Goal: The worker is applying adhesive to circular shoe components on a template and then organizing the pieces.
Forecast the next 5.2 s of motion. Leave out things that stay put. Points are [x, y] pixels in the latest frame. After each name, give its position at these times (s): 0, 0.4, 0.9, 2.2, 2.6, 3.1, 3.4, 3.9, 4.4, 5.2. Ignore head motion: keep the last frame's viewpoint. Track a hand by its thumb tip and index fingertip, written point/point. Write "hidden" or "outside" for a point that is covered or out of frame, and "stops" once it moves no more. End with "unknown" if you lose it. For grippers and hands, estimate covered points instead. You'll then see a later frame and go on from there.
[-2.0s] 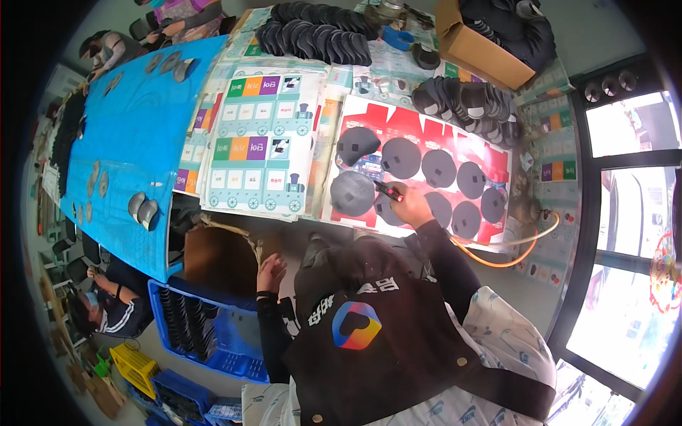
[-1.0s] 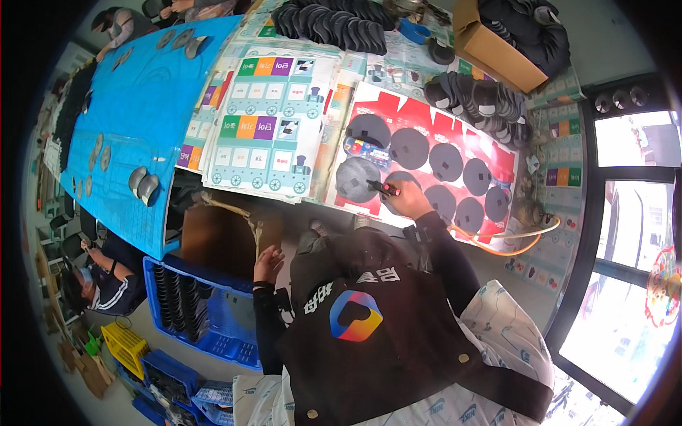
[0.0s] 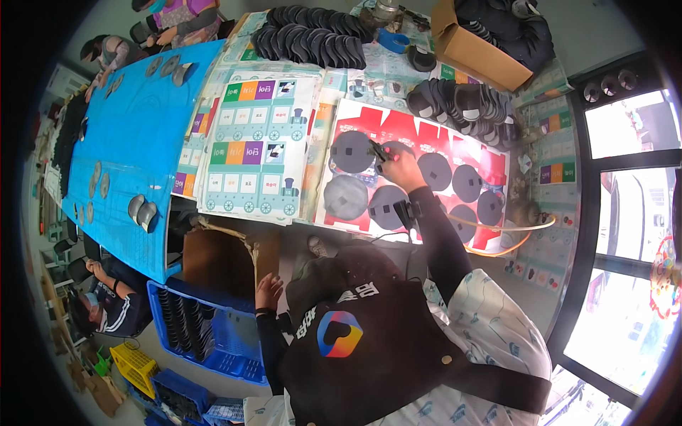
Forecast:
black and red glue spray gun with hoses: [382, 152] [377, 145] [380, 141] [379, 162] [424, 157] [415, 160] [421, 171] [425, 175] [422, 173] [422, 206]
left hand: [268, 277]/[272, 274] [269, 290]/[274, 287] [273, 289]/[277, 283] [273, 285]/[278, 282] [276, 283]/[280, 280] [276, 277]/[281, 277] [277, 278]/[281, 277] [278, 276]/[282, 274] [287, 276]/[290, 274] [288, 291]/[292, 286]
right hand: [387, 161]/[386, 154] [379, 153]/[376, 149] [384, 148]/[384, 143] [387, 168]/[386, 166] [424, 165]/[424, 163] [417, 167]/[415, 165] [425, 174]/[422, 171] [427, 183]/[426, 181] [429, 179]/[424, 173] [422, 215]/[421, 209]

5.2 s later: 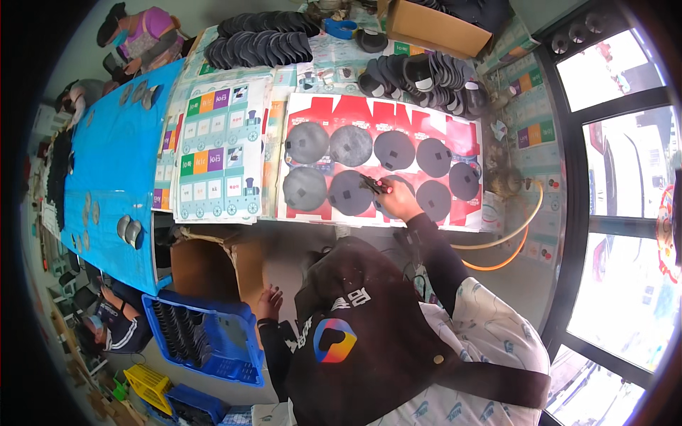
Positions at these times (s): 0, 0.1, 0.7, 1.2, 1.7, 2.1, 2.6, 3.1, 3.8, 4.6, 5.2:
black and red glue spray gun with hoses: [378, 186] [369, 195] [380, 206] [382, 206] [377, 206] [414, 194] [413, 200] [429, 204] [426, 201] [424, 205] [423, 151]
left hand: [266, 289]/[271, 285] [268, 294]/[273, 290] [283, 316]/[289, 312] [282, 308]/[288, 305] [290, 308]/[294, 304] [294, 308]/[300, 304] [296, 302]/[303, 297] [307, 308]/[311, 302] stops
right hand: [379, 196]/[378, 190] [374, 202]/[372, 193] [384, 207]/[386, 205] [387, 215]/[385, 206] [380, 210]/[382, 210] [417, 206]/[411, 203] [416, 209]/[416, 198] [430, 209]/[425, 207] [429, 205]/[426, 204] [429, 215]/[428, 214] [424, 158]/[425, 153]

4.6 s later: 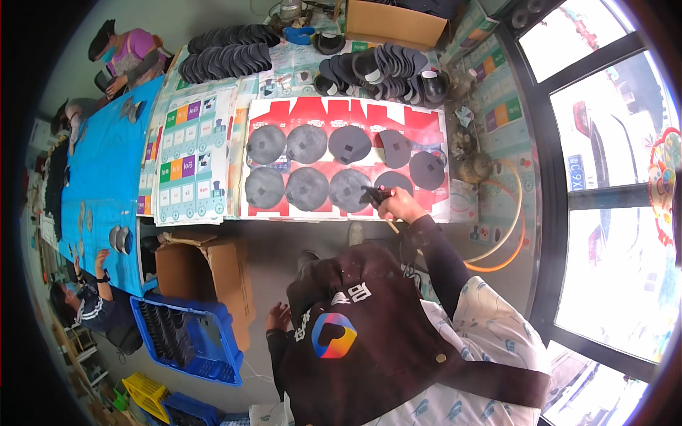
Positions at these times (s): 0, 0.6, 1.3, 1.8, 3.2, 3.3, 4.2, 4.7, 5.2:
black and red glue spray gun with hoses: [378, 195] [375, 141] [382, 138] [390, 150] [430, 151] [432, 154] [422, 163] [423, 193] [426, 194]
left hand: [278, 305]/[281, 300] [279, 305]/[281, 300] [281, 302]/[283, 297] [283, 298]/[284, 292] [280, 296]/[281, 290] [279, 295]/[280, 289] [275, 293]/[282, 289] [275, 286]/[281, 283] [265, 278]/[272, 275]
right hand: [383, 204]/[384, 204] [375, 147]/[378, 143] [386, 140]/[386, 141] [394, 155]/[391, 151] [431, 157]/[428, 156] [432, 159]/[430, 157] [425, 167]/[424, 166] [426, 202]/[425, 200] [429, 199]/[428, 196]

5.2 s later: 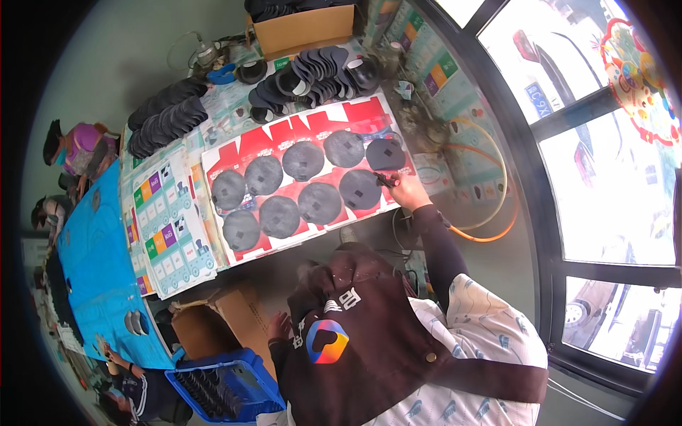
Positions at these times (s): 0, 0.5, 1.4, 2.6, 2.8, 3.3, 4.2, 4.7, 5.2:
black and red glue spray gun with hoses: [387, 180] [394, 193] [384, 191] [403, 145] [413, 144] [420, 145] [409, 147] [420, 155] [424, 169]
right hand: [391, 184]/[389, 181] [393, 194]/[392, 190] [389, 194]/[388, 192] [401, 158]/[400, 155] [415, 155]/[413, 155] [418, 152]/[418, 152] [414, 158]/[414, 156] [422, 166]/[420, 164] [425, 186]/[431, 171]

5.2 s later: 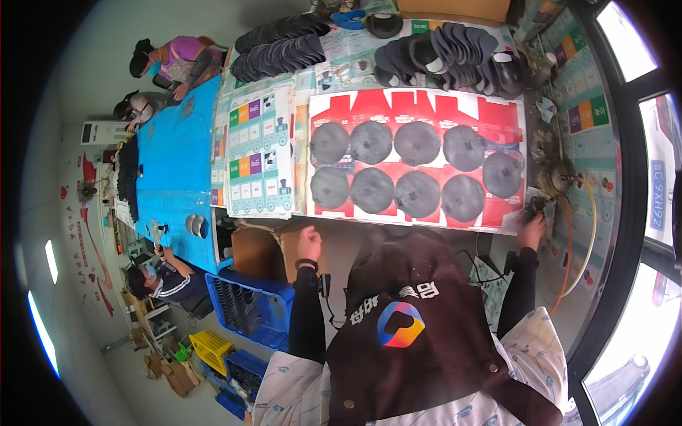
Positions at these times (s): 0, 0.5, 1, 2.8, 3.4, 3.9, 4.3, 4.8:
round dark gray shoe piece: [329, 187] [329, 187] [329, 187] [333, 188] [334, 188] [331, 186] [283, 131] [255, 138]
round dark gray shoe piece: [372, 191] [372, 191] [372, 191] [368, 193] [368, 194] [371, 195] [358, 193] [359, 185]
left hand: [317, 234]/[313, 227] [317, 175]/[317, 168] [322, 173]/[320, 169] [322, 179]/[320, 178] [322, 180]/[320, 179] [323, 180]/[320, 178] [266, 138]/[269, 136] [236, 142]/[238, 144]
right hand: [526, 223]/[538, 210] [446, 207]/[447, 198] [400, 191]/[401, 186] [363, 173]/[362, 173] [360, 172]/[364, 172] [364, 178]/[367, 175] [357, 190]/[362, 187] [362, 179]/[357, 170]

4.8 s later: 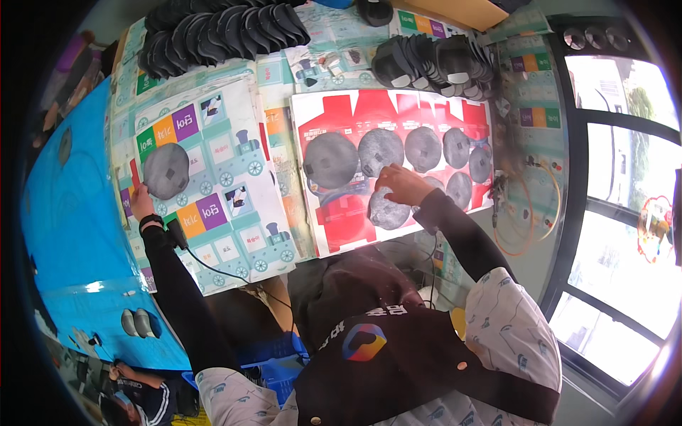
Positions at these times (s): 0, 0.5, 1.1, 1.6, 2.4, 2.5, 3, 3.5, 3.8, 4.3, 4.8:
round dark gray shoe piece: [166, 171] [172, 175] [161, 167] [148, 137] [153, 154] [157, 153] [149, 156] stops
round dark gray shoe piece: [389, 208] [388, 211] [361, 234] [197, 122] [210, 115] [216, 115] [224, 131] [223, 133] [218, 126] stops
left hand: [141, 186]/[143, 188] [151, 192]/[151, 193] [140, 177]/[139, 172] [130, 155]/[128, 150] [136, 173]/[131, 172] [141, 174]/[130, 177] [189, 194]/[179, 189] [222, 223]/[214, 217] [235, 216]/[227, 209] [294, 173]/[286, 159] [300, 181]/[290, 164]
right hand: [385, 200]/[376, 191] [370, 208]/[365, 205] [377, 222]/[375, 216] [230, 109]/[232, 92] [235, 119]/[236, 109] [240, 119]/[242, 108] [242, 147]/[236, 133] [239, 110]/[242, 104] [253, 98]/[259, 87] [410, 183]/[408, 180] [402, 170]/[401, 168]

